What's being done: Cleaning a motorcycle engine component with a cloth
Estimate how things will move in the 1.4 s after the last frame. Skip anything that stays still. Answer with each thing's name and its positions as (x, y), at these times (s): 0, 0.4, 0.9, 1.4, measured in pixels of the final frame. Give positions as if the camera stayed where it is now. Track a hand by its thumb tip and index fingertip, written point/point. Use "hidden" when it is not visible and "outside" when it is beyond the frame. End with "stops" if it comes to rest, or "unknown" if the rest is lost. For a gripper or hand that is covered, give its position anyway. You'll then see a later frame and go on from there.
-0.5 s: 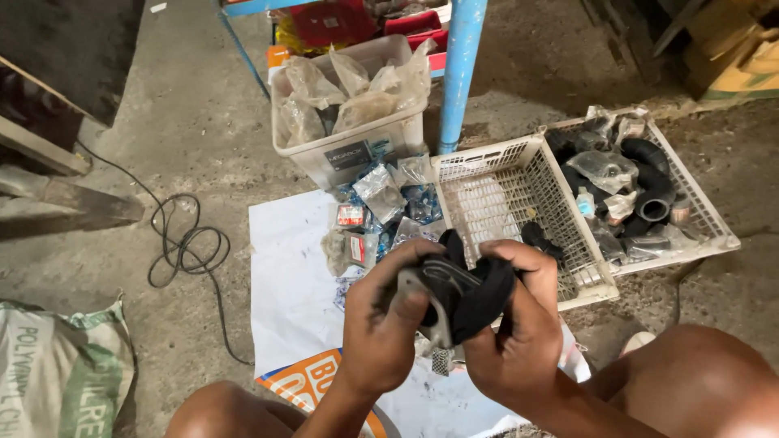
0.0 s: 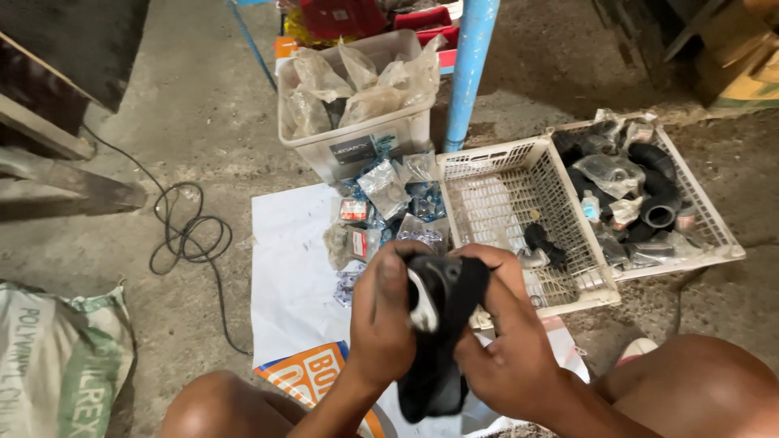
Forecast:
metal and black rubber engine intake part: (432, 290) (435, 278) (415, 264) (437, 250)
black cloth: (441, 347) (459, 309) (515, 305) (498, 284)
left hand: (390, 263)/(433, 260) (398, 251)/(448, 259) (378, 239)/(423, 251) (434, 251)/(423, 246)
right hand: (453, 326)/(444, 272) (454, 315)/(453, 273) (573, 271)/(559, 271) (528, 285)/(518, 297)

